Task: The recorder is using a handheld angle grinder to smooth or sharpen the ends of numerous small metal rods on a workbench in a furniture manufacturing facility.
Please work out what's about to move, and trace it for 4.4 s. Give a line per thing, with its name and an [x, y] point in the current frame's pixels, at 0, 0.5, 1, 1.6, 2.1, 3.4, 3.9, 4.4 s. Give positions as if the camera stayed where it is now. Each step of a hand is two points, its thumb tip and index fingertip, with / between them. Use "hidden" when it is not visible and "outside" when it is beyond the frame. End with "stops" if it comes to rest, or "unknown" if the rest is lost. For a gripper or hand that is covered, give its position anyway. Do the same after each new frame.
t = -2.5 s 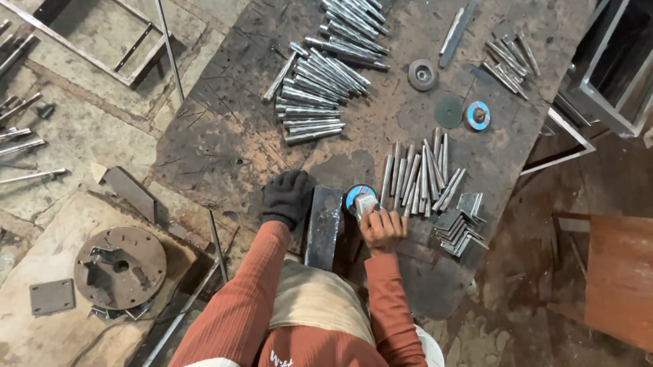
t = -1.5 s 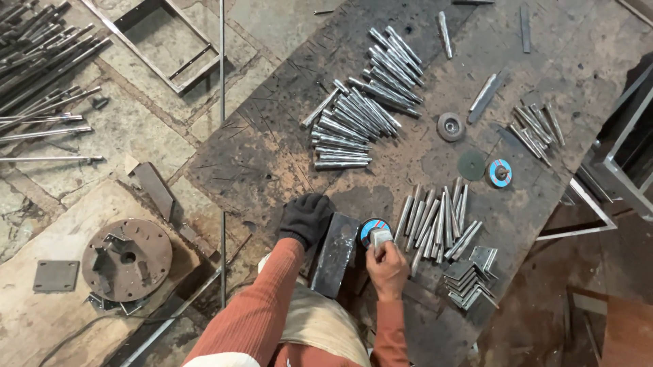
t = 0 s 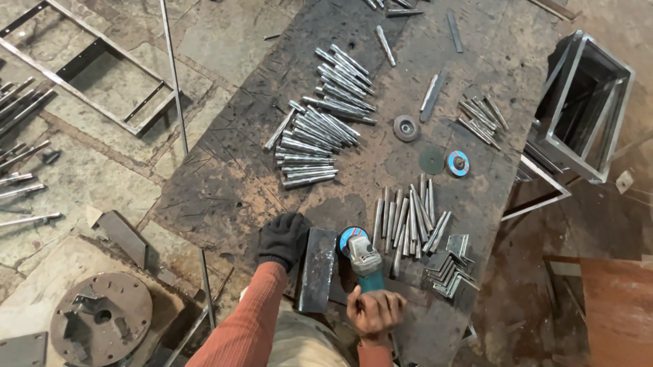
left hand: [304, 235]/[300, 217] [297, 232]/[295, 211] [289, 225]/[286, 208] [291, 225]/[285, 208] stops
right hand: [361, 285]/[363, 301] [320, 308]/[328, 312] [328, 302]/[324, 318] [348, 319]/[365, 308] [339, 318]/[360, 310] [355, 274]/[367, 281] [348, 281]/[362, 287] [337, 302]/[344, 309]

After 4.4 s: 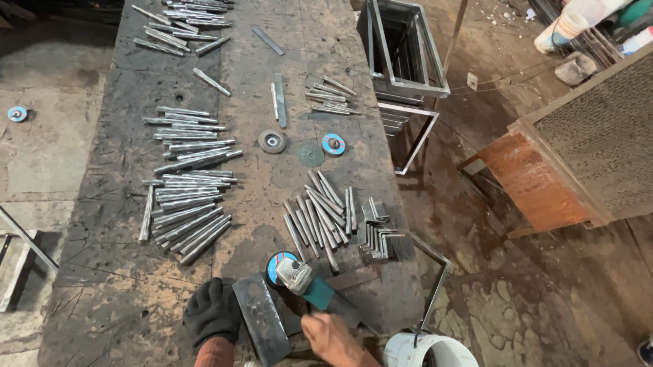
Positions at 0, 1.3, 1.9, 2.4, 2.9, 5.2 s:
left hand: [232, 343]/[215, 330] [235, 293]/[217, 279] [235, 293]/[217, 279] [234, 291]/[216, 277] stops
right hand: [310, 339]/[318, 341] [304, 318]/[321, 281] [319, 305]/[324, 311] [301, 336]/[330, 271] [324, 311]/[330, 308] unknown

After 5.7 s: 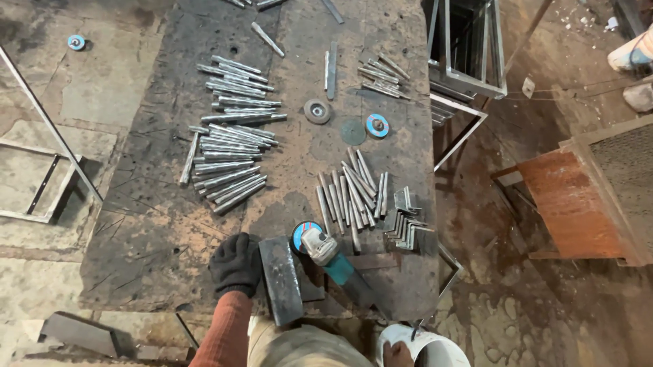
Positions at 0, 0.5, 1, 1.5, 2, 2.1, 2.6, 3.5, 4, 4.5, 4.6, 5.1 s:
teal angle grinder with blue disc: [339, 268] [339, 268] [339, 268] [339, 268] [339, 268] [339, 268] [339, 268] [332, 261] [336, 263] [376, 259] [397, 257] [439, 260]
left hand: [258, 250]/[245, 234] [258, 250]/[245, 235] [255, 251]/[242, 234] [255, 248]/[244, 234] [257, 250]/[247, 232] [257, 250]/[247, 233] [258, 249]/[248, 232] [255, 250]/[243, 236] [267, 271]/[262, 261] [376, 320]/[359, 295] [394, 321]/[381, 293] [417, 324]/[426, 314]
right hand: [388, 336]/[395, 346] [371, 266]/[380, 262] [338, 260]/[351, 250] [350, 255]/[354, 249] [375, 272]/[375, 258] [376, 274]/[375, 261] [371, 266]/[372, 258] [320, 271]/[346, 252] [328, 278]/[336, 245] [366, 261]/[359, 246] [392, 254]/[376, 238] [442, 247]/[416, 233]

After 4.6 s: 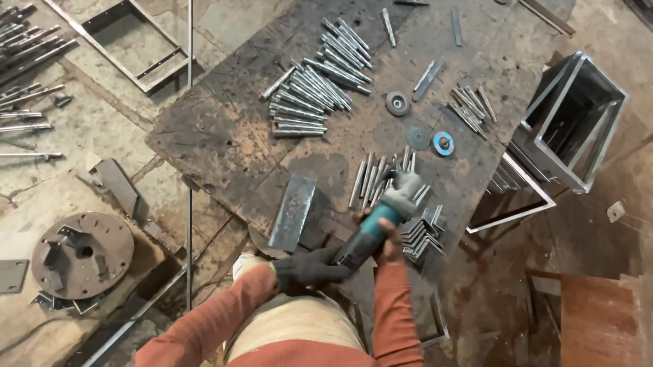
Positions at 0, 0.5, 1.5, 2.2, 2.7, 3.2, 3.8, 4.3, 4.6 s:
teal angle grinder with blue disc: [379, 222] [413, 245] [457, 312] [387, 276] [326, 251] [315, 251] [307, 239] [310, 233] [319, 226]
short steel rod: [357, 183] [357, 183] [360, 177] [290, 204] [291, 202] [289, 211] stops
left hand: [347, 274]/[349, 254] [363, 284]/[376, 288] [356, 189]/[352, 186] [273, 212]/[279, 220] [270, 210]/[270, 221] stops
right hand: [376, 222]/[371, 207] [424, 246]/[409, 226] [451, 310]/[459, 297] [374, 276]/[397, 261] [314, 260]/[327, 253] [304, 258]/[315, 251] [296, 248]/[314, 237] [299, 242]/[315, 235] [304, 239]/[323, 230]

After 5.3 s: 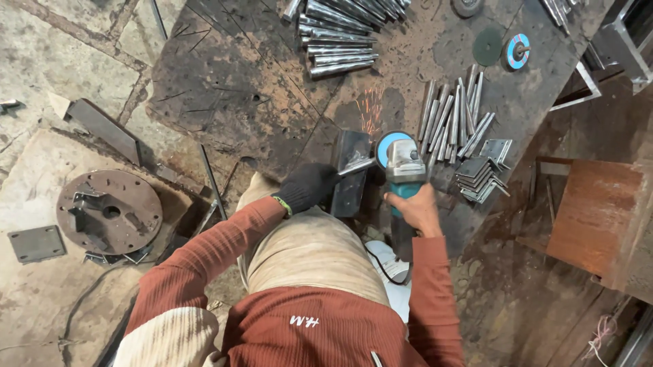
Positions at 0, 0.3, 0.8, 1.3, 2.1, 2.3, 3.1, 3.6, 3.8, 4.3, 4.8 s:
teal angle grinder with blue disc: [405, 188] [386, 196] [380, 196] [377, 197] [404, 189] [386, 193] [390, 224] [385, 217] [385, 216] [390, 210] [386, 215]
left hand: [340, 177]/[335, 176] [341, 175]/[334, 180] [339, 173]/[335, 185] [338, 176]/[336, 183] [339, 171]/[334, 185] [340, 169]/[334, 184] [340, 182]/[337, 191] [346, 184]/[339, 186] [346, 184]/[340, 187] [343, 183]/[342, 187] [342, 180]/[339, 192]
right hand: [385, 198]/[396, 187] [373, 208]/[388, 184] [368, 206]/[385, 180] [366, 206]/[387, 176] [387, 202]/[405, 179] [374, 203]/[399, 177] [376, 233]/[384, 216] [371, 225]/[380, 205] stops

